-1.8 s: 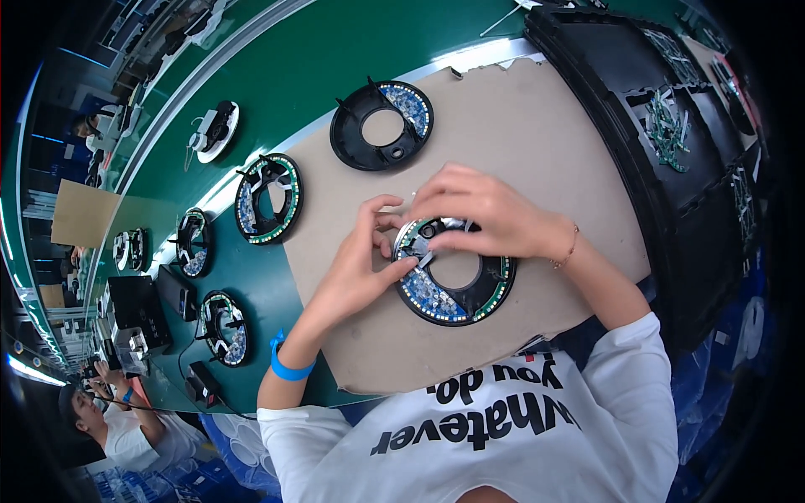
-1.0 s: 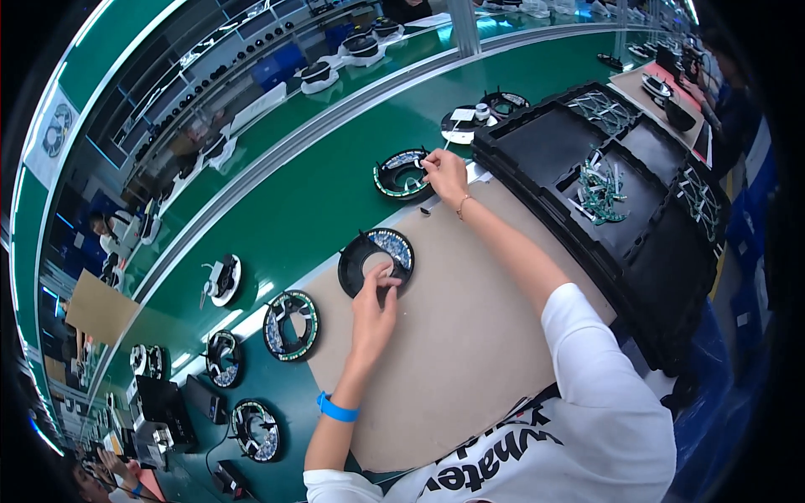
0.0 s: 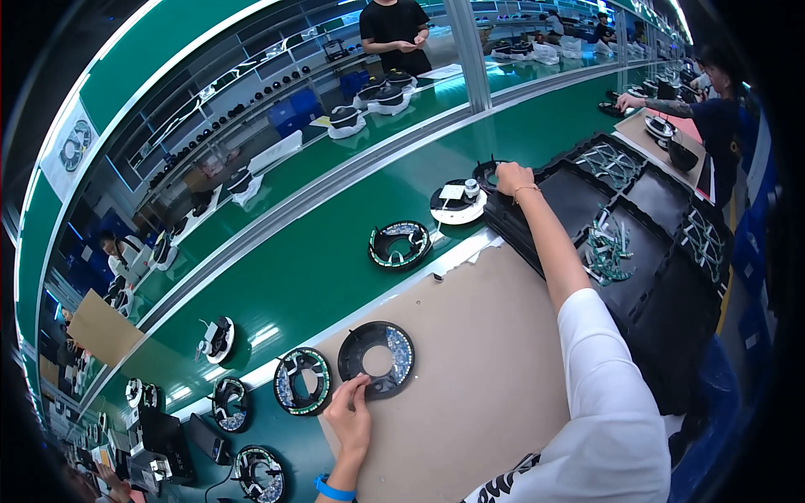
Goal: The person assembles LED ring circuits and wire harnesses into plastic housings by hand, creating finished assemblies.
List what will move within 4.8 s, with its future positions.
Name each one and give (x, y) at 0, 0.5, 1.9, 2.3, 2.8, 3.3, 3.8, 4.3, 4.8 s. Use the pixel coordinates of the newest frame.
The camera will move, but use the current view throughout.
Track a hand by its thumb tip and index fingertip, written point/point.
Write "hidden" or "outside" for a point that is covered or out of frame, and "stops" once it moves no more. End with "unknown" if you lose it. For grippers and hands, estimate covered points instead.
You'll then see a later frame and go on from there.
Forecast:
black ring housing with blue circuit board: (493, 175) (484, 171) (453, 404) (450, 411) (442, 410) stops
curved green LED strips joined by white ribbon cables: hidden hidden (603, 230) (595, 197) (375, 373) (420, 368) (452, 384) (450, 384) (433, 378)
left hand: (359, 386)/(362, 379) (364, 386)/(368, 376) (428, 425)/(434, 414) (416, 432)/(418, 413) (418, 404)/(392, 379) (412, 402)/(412, 383) (433, 417)/(443, 401) (420, 404)/(425, 389) (389, 404)/(391, 392)
right hand: (502, 182)/(499, 179) (494, 166)/(491, 164) (605, 237)/(614, 237) (606, 196)/(614, 208) (386, 403)/(402, 400) (442, 340)/(450, 340) (459, 357)/(463, 359) (457, 369)/(463, 378) (455, 366)/(438, 356)

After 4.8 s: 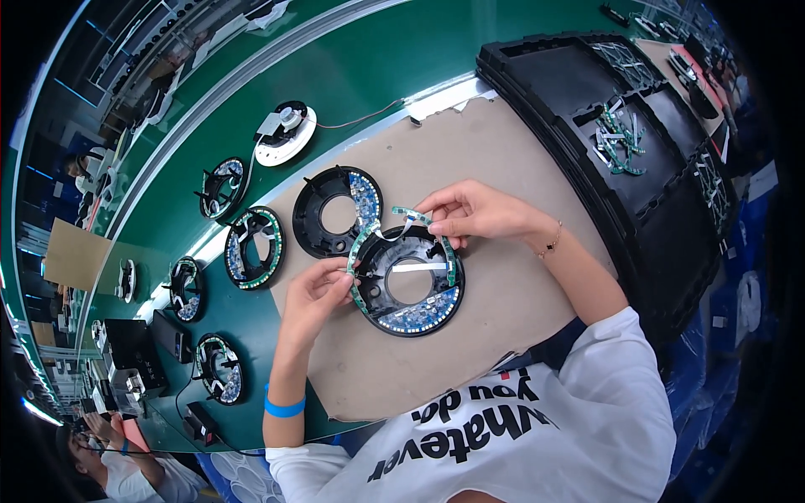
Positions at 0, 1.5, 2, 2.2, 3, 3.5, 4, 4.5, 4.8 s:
black ring housing with blue circuit board: (409, 280) (409, 280) (409, 280) (409, 280) (419, 292) (415, 299) (402, 282) stops
curved green LED strips joined by white ribbon cables: (402, 246) (385, 247) (393, 242) (395, 243) (410, 261) (408, 272) (393, 257) stops
left hand: (350, 277)/(353, 262) (357, 263)/(358, 238) (353, 275)/(359, 251) (356, 273)/(361, 253) (386, 321)/(387, 299) (386, 324)/(387, 277) (389, 328)/(372, 269) (393, 359)/(377, 278) (392, 356)/(374, 278)
right hand: (429, 234)/(409, 220) (421, 274)/(397, 260) (416, 226)/(405, 226) (416, 228)/(406, 226) (434, 250)/(405, 243) (462, 278)/(410, 262) (438, 259)/(400, 239) (443, 263)/(410, 245) (447, 271)/(422, 253)

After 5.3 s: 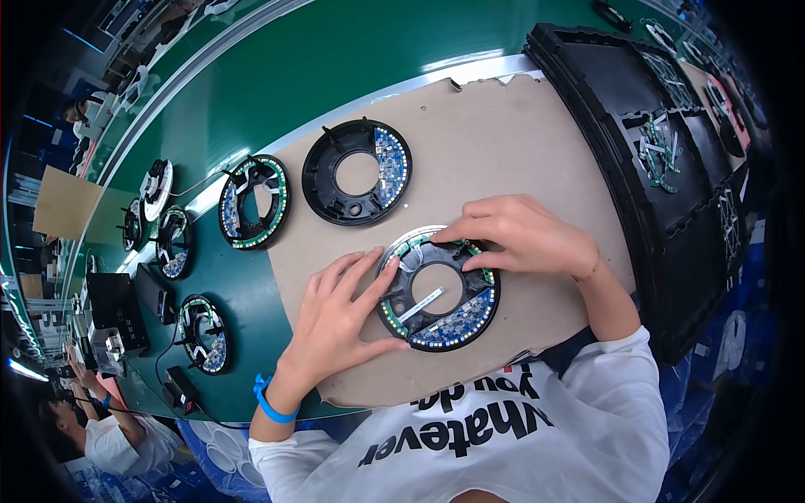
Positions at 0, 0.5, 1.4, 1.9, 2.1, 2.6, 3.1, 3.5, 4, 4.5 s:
black ring housing with blue circuit board: (436, 288) (436, 288) (443, 278) (461, 273) (462, 272) (460, 273) (461, 269) stops
curved green LED strips joined by white ribbon cables: (419, 243) (418, 242) (431, 229) (438, 228) (439, 228) (437, 228) (437, 225) (437, 223) stops
right hand: (468, 266)/(440, 233) (464, 269)/(442, 240) (457, 268)/(457, 240) (458, 264)/(441, 269) (457, 262)/(442, 264) (447, 269)/(443, 264) (444, 271)/(440, 262) (442, 259)/(442, 251) (442, 264)/(441, 257) (435, 274)/(436, 264)

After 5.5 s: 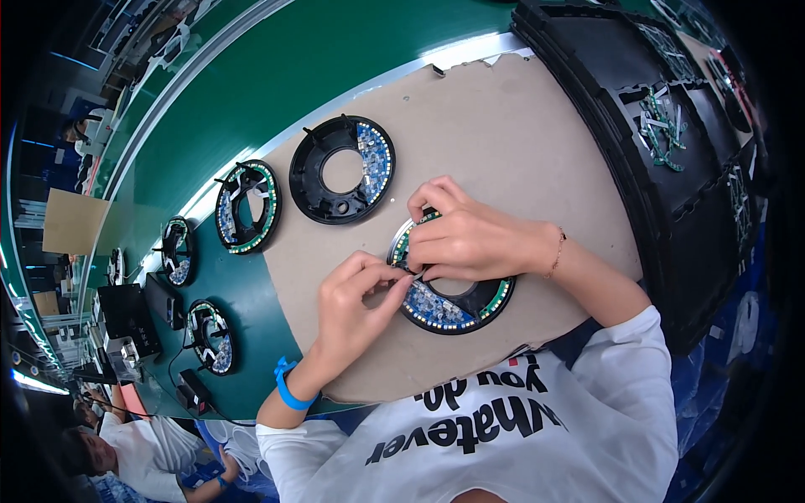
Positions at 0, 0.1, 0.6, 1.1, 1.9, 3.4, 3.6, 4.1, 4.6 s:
left hand: (406, 281)/(403, 273) (404, 281)/(401, 273) (412, 311)/(407, 276) (411, 319)/(403, 278) stops

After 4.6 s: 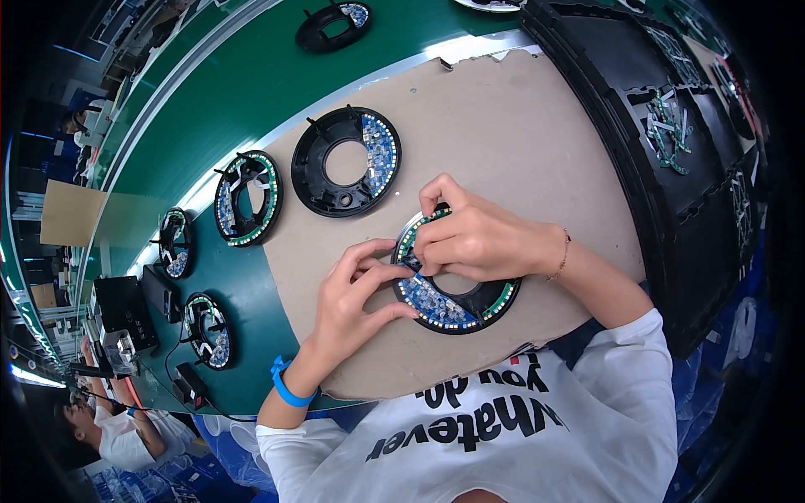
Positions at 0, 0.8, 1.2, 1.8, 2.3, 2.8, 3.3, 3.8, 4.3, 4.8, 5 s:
black ring housing with blue circuit board: (333, 28) (333, 28) (333, 28) (333, 28) (333, 28) (333, 28) (211, 103) (206, 105) (455, 105) stops
curved green LED strips joined by white ribbon cables: (435, 219) (435, 218) (433, 219) (431, 218) (434, 217) (457, 215) (439, 223) (455, 214) (449, 215) stops
right hand: (433, 269)/(440, 267) (433, 269)/(442, 266) (434, 267)/(442, 266) (436, 265)/(440, 264) (439, 270)/(442, 267) (384, 48)/outside (251, 102)/(227, 97) (254, 107)/(249, 102) (483, 141)/(470, 119) (460, 271)/(445, 257) (460, 272)/(445, 255)

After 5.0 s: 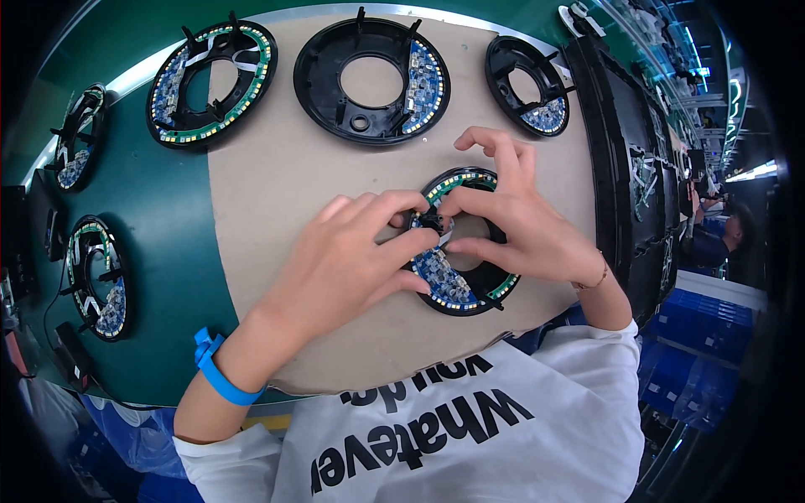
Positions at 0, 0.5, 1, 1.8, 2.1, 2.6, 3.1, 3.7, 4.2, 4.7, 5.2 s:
black ring housing with blue circuit board: (468, 241) (469, 241) (471, 240) (469, 245) (469, 246) (468, 243) (471, 249) (469, 253) outside outside outside
curved green LED strips joined by white ribbon cables: (467, 181) (468, 181) (466, 176) (464, 181) (464, 182) (462, 179) (462, 186) (471, 190) outside outside outside
left hand: (423, 294)/(427, 243) (424, 296)/(429, 242) (423, 290)/(422, 232) (424, 287)/(430, 232) (425, 287)/(429, 234) (423, 290)/(426, 246) (421, 312)/(436, 251) (424, 307)/(441, 241) (426, 281)/(424, 205) (412, 291)/(421, 239) (395, 287)/(411, 237)
right hand: (459, 246)/(457, 224) (456, 244)/(459, 230) (459, 227)/(459, 218) (458, 225)/(460, 216) (459, 226)/(461, 217) (454, 226)/(453, 216) (454, 243)/(455, 224) (490, 197)/(484, 190) outside outside (538, 141)/(528, 107)

